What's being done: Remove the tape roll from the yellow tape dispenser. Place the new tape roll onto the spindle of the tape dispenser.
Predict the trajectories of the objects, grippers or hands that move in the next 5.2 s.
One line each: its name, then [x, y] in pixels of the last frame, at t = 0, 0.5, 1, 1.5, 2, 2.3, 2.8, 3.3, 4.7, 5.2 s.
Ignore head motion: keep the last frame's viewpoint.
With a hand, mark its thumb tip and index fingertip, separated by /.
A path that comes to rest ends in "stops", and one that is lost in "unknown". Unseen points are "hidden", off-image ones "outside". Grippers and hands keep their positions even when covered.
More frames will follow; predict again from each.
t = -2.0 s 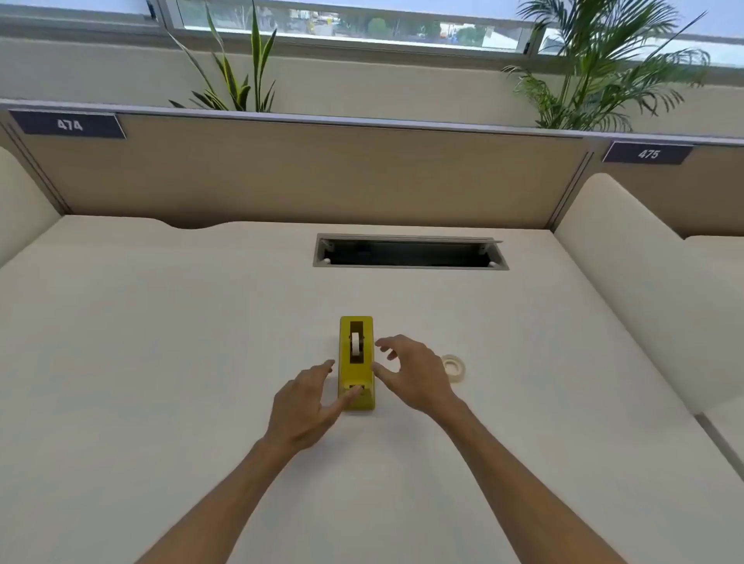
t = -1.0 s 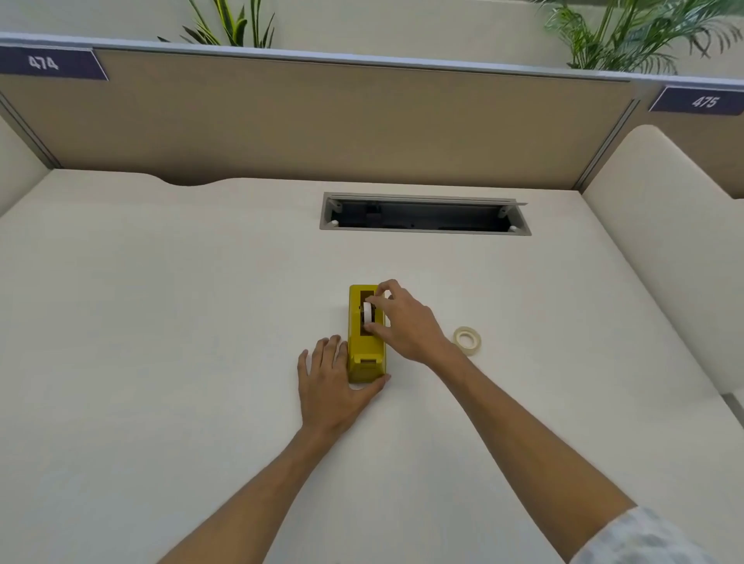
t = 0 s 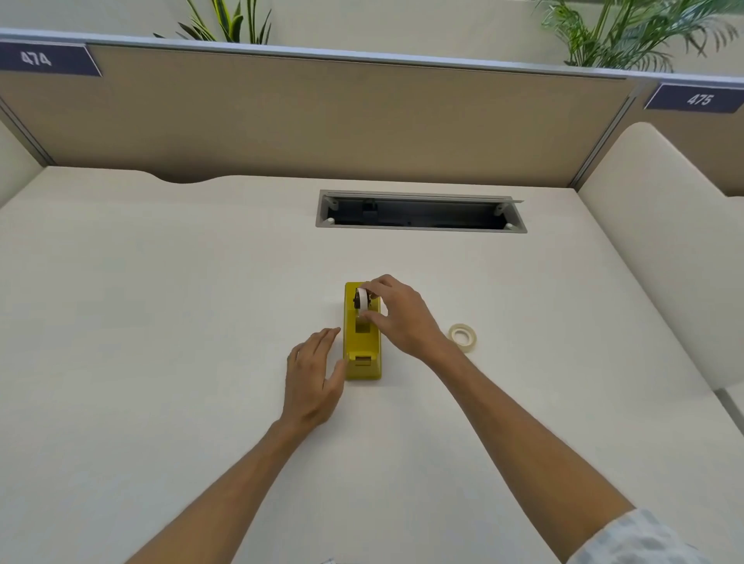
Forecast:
thin white tape roll: [363, 300] [365, 316] [381, 325] [416, 329] [425, 338] stops
black plastic spindle: [358, 302] [359, 314] [373, 322] [378, 324] [381, 326] [380, 329] [383, 335] stops
cream tape roll: [462, 337] [462, 337] [462, 337] [462, 337] [462, 337] [462, 337] [462, 337] [462, 337] [410, 339] [398, 338]
left hand: [341, 358]/[337, 327] [354, 318]/[357, 300] [363, 322]/[371, 309] [370, 327]/[372, 311] [373, 331]/[374, 313] [371, 334]/[373, 316] [379, 344]/[378, 317] [379, 350]/[380, 326] [382, 348]/[383, 322] [381, 349]/[383, 319]
right hand: [362, 313]/[362, 287] [362, 330]/[358, 303] [373, 339]/[379, 307] [408, 338]/[413, 314] [415, 348]/[422, 328] [412, 341]/[423, 320] [391, 331]/[382, 328] [427, 333]/[433, 323] [410, 350]/[416, 316] [397, 351]/[405, 319]

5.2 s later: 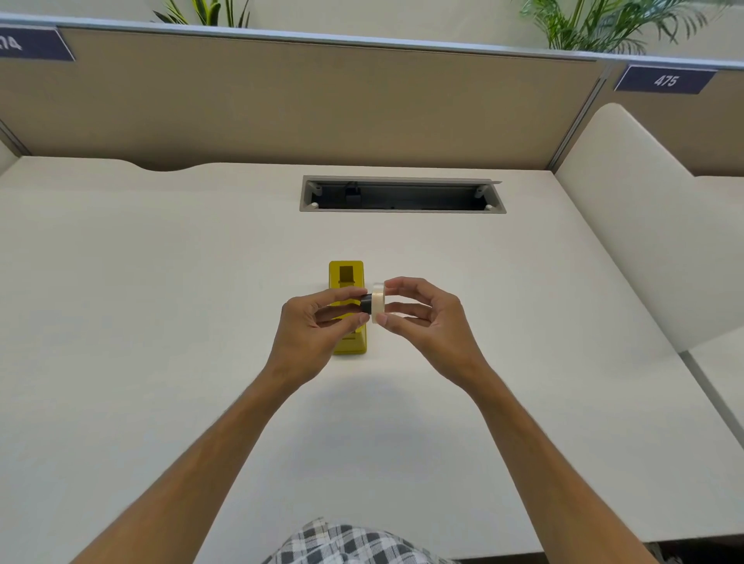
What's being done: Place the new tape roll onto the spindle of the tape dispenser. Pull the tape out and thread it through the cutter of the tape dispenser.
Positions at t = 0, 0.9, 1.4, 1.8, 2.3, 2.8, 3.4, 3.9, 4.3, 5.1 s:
black plastic spindle: [367, 303] [367, 300] [365, 299] [357, 295] [353, 284] [344, 276] [344, 277] hidden hidden [341, 286]
cream tape roll: [378, 303] [376, 304] [373, 302] [362, 295] [357, 281] [347, 275] [345, 276] [345, 278] stops
left hand: [363, 317]/[364, 288] [365, 316]/[365, 290] [376, 322]/[368, 279] [367, 317]/[360, 278] [339, 322]/[332, 289] [349, 347]/[327, 313] [347, 344]/[326, 312] [348, 344]/[326, 311] [348, 345]/[326, 313] [332, 324]/[326, 290]
right hand: [377, 317]/[385, 287] [362, 301]/[380, 305] [365, 304]/[373, 304] [358, 296]/[364, 302] [352, 283]/[360, 291] [344, 277]/[352, 285] [342, 279]/[353, 290] [337, 278]/[354, 274] [341, 281]/[350, 276] [343, 287]/[346, 276]

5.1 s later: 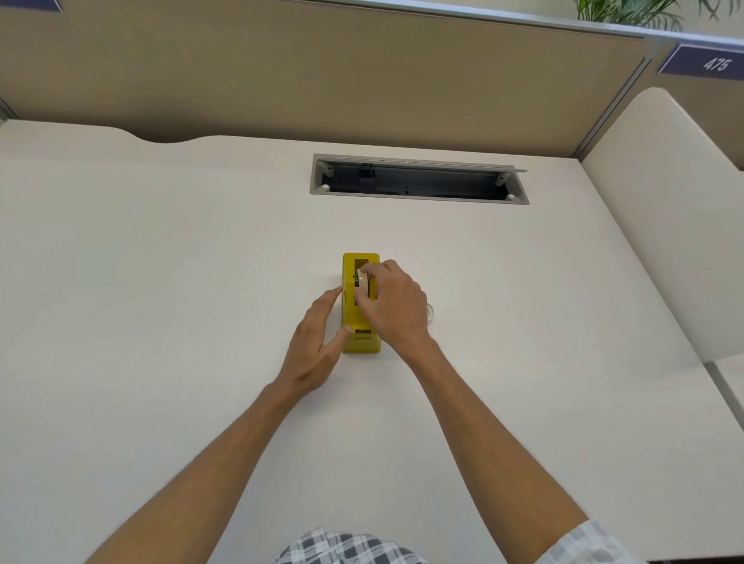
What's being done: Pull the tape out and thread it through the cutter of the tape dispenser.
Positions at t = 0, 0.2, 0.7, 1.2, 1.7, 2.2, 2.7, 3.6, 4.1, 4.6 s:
left hand: [347, 323]/[340, 285] [351, 297]/[344, 261] [367, 290]/[365, 265] [371, 291]/[365, 263] [371, 288]/[365, 265] [370, 288]/[364, 260] [369, 285]/[363, 259] [370, 286]/[365, 262] [367, 285]/[367, 265] [370, 287]/[370, 268]
right hand: [359, 283]/[362, 271] [362, 277]/[365, 265] [367, 275]/[367, 280] [369, 276]/[366, 282] [369, 276]/[365, 284] [371, 277]/[367, 283] [370, 277]/[366, 284] [369, 270]/[368, 281] stops

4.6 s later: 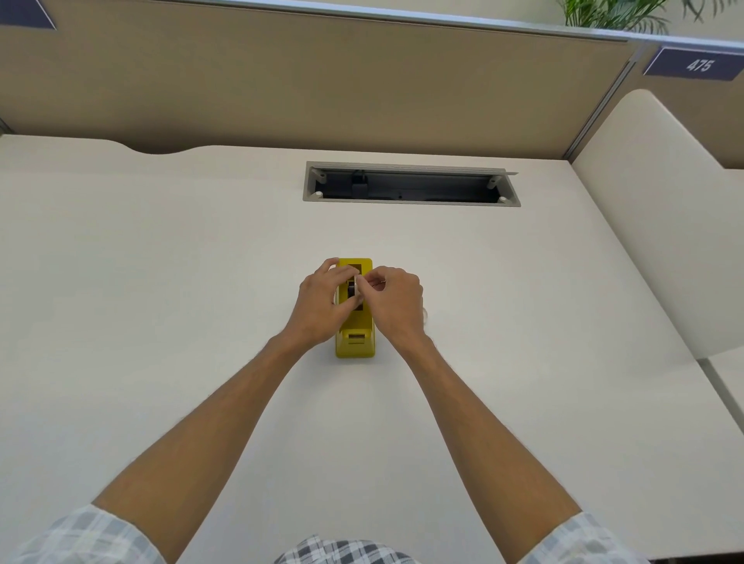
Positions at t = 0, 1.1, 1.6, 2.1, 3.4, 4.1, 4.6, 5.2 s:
left hand: [362, 292]/[362, 273] [359, 292]/[358, 272] [363, 290]/[357, 267] [357, 286]/[353, 265] [358, 291]/[356, 267] [359, 291]/[354, 268] [359, 293]/[355, 268] [357, 288]/[351, 261]

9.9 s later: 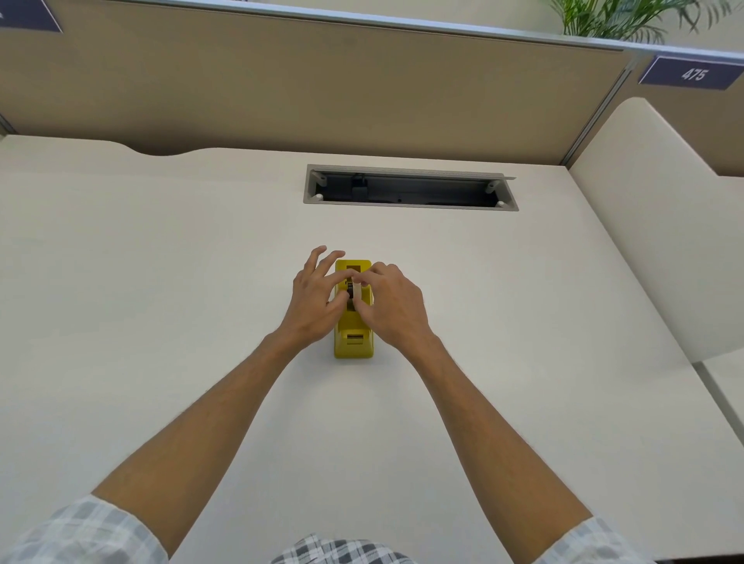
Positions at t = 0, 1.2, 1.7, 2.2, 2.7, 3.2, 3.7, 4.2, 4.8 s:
left hand: [342, 288]/[356, 274] [357, 293]/[360, 272] stops

